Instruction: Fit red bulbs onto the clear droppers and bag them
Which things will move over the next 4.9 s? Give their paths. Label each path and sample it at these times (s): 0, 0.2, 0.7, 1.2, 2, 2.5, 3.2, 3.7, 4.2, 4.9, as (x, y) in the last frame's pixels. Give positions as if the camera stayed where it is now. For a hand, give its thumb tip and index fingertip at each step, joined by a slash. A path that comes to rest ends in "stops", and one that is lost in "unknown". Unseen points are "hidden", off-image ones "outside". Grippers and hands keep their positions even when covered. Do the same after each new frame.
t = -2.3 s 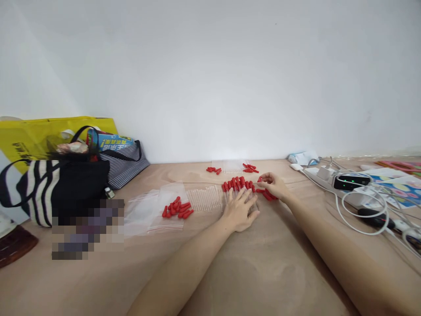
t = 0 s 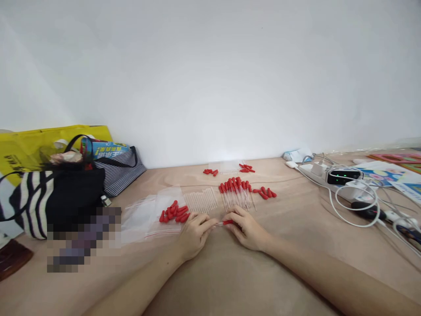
red rubber bulb: (228, 222) (228, 224) (229, 227) (227, 228) (233, 208) (246, 185) (243, 185) hidden hidden hidden
clear dropper tube: (217, 224) (218, 226) (219, 228) (217, 229) (220, 217) (249, 198) (248, 199) hidden hidden hidden
red rubber bulb: (255, 190) (255, 190) (255, 190) (255, 190) (255, 190) hidden hidden (256, 192) (250, 183) (242, 221)
left hand: (213, 225)/(219, 224) (213, 227)/(220, 226) (216, 228)/(221, 229) (217, 228)/(221, 229) (215, 225)/(218, 225) (217, 228)/(219, 228) (217, 229)/(219, 231) (217, 228)/(219, 229) (205, 208)/(206, 208) (218, 193)/(215, 191)
right hand: (230, 226)/(223, 225) (228, 228)/(223, 226) (227, 229)/(224, 231) (222, 231)/(222, 230) (227, 211)/(227, 206) (248, 181)/(248, 178) (244, 183)/(245, 180) (258, 193)/(261, 192) (246, 185)/(248, 183) (241, 224)/(240, 224)

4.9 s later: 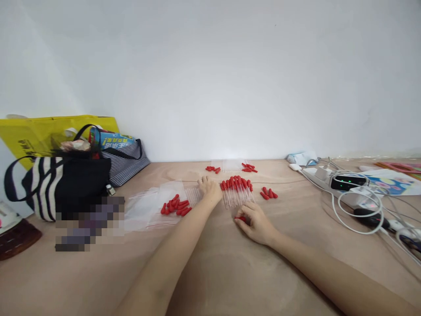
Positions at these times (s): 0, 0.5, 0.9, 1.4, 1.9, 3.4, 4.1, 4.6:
red rubber bulb: (241, 218) (239, 214) (234, 218) (233, 222) (235, 228) (232, 224) (233, 218) (223, 185)
clear dropper tube: hidden (212, 199) (220, 220) (220, 221) (222, 226) (220, 224) (220, 221) (224, 198)
left hand: (219, 189)/(216, 187) (213, 197)/(212, 200) (214, 221)/(218, 220) (212, 222)/(220, 222) (213, 224)/(222, 226) (216, 225)/(221, 227) (214, 222)/(216, 224) (218, 193)/(219, 190)
right hand: (240, 221)/(239, 221) (239, 216)/(236, 217) (234, 222)/(228, 219) (229, 226)/(226, 227) (229, 232)/(228, 232) (225, 228)/(224, 229) (232, 224)/(230, 216) (250, 203)/(248, 203)

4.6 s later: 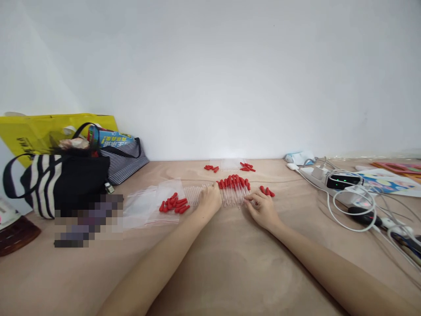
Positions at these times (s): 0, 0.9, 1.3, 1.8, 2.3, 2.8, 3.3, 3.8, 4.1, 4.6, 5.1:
red rubber bulb: (261, 191) (263, 188) (263, 189) (251, 189) (227, 218) (226, 219) (227, 222) (228, 223) (227, 223) (227, 221) (215, 189)
clear dropper tube: hidden hidden hidden (206, 201) (213, 218) (214, 219) (216, 221) (216, 222) (216, 222) (216, 220) (205, 196)
left hand: (216, 192)/(217, 189) (214, 191)/(211, 191) (218, 191)/(212, 189) (203, 204)/(204, 207) (203, 217)/(209, 220) (203, 219)/(213, 220) (204, 222)/(216, 221) (205, 223)/(218, 224) (206, 224)/(217, 224) (207, 221)/(217, 222) (202, 198)/(204, 200)
right hand: (247, 201)/(245, 201) (259, 188)/(263, 188) (256, 190)/(261, 192) (247, 191)/(247, 188) (226, 222)/(222, 220) (223, 224)/(219, 220) (223, 223)/(221, 226) (222, 226)/(222, 226) (221, 225)/(222, 226) (221, 224)/(221, 224) (237, 209)/(234, 202)

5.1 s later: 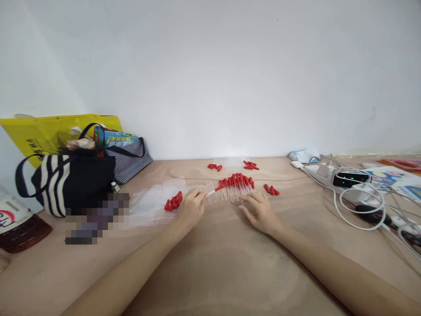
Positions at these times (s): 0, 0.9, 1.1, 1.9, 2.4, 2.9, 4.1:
clear dropper tube: (209, 194) (225, 192) hidden hidden hidden hidden hidden
red rubber bulb: (266, 188) (266, 188) (266, 188) (267, 187) (270, 186) (241, 198) (232, 214)
left hand: (206, 196)/(209, 198) (237, 197)/(232, 191) (233, 198)/(230, 191) (214, 188)/(211, 187) (216, 184)/(214, 185) (209, 214)/(216, 215) (213, 216)/(218, 217)
right hand: (242, 207)/(238, 200) (250, 201)/(247, 200) (252, 198)/(250, 198) (264, 186)/(269, 186) (267, 184)/(270, 187) (244, 202)/(235, 196) (232, 218)/(231, 218)

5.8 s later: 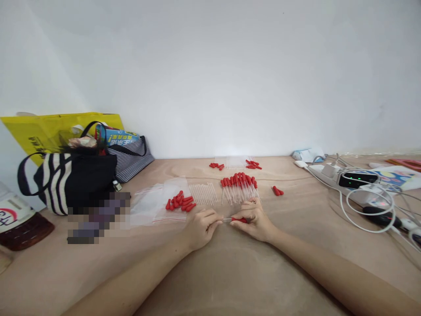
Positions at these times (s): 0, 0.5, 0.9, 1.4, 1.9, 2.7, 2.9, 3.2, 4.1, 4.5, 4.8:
red rubber bulb: (239, 220) (238, 222) (237, 221) (229, 201) (227, 180) hidden hidden hidden hidden hidden hidden
clear dropper tube: (225, 220) (225, 222) (224, 221) (220, 206) (228, 193) hidden hidden hidden hidden hidden hidden
red rubber bulb: (275, 190) (275, 190) (275, 190) hidden hidden (266, 186) (264, 186) (261, 188) (235, 215) stops
left hand: (220, 221)/(225, 221) (222, 223)/(226, 223) (223, 223)/(225, 225) (212, 213)/(221, 207) (225, 191)/(231, 189) (215, 186)/(214, 186) (216, 187)/(213, 188) (218, 187)/(216, 188) (211, 215)/(216, 217) (213, 216)/(221, 217) (212, 217)/(223, 216)
right hand: (231, 224)/(232, 225) (230, 226)/(230, 227) (229, 225)/(230, 226) (244, 205)/(244, 196) (260, 187)/(261, 188) (261, 188)/(262, 189) (264, 187)/(265, 185) (257, 192)/(256, 184) (233, 217)/(230, 218) (232, 219)/(230, 221) (232, 219)/(226, 219)

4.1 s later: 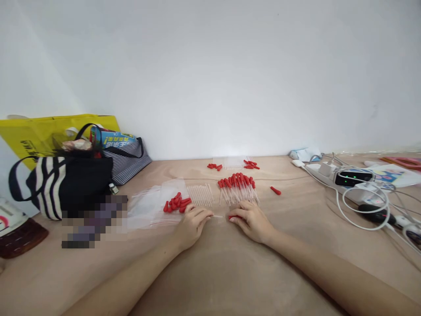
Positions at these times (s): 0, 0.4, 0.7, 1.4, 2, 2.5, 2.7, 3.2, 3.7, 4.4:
red rubber bulb: (233, 217) (233, 217) (231, 218) (233, 223) (234, 224) (228, 207) (222, 193) (225, 181) hidden hidden
clear dropper tube: (216, 216) (219, 217) (221, 218) (222, 221) (222, 222) (219, 210) (215, 201) (226, 192) hidden hidden
left hand: (208, 217)/(214, 219) (211, 217)/(219, 219) (210, 219)/(221, 218) (211, 223)/(225, 221) (216, 224)/(229, 223) (211, 217)/(222, 208) (208, 212)/(218, 201) (229, 199)/(229, 187) (224, 198)/(226, 187) (214, 187)/(210, 189)
right hand: (231, 218)/(228, 219) (230, 220)/(228, 222) (230, 220)/(224, 221) (229, 225)/(227, 224) (227, 224)/(228, 226) (242, 202)/(246, 204) (240, 204)/(247, 206) (236, 198)/(239, 206) (247, 191)/(250, 195) (275, 189)/(275, 190)

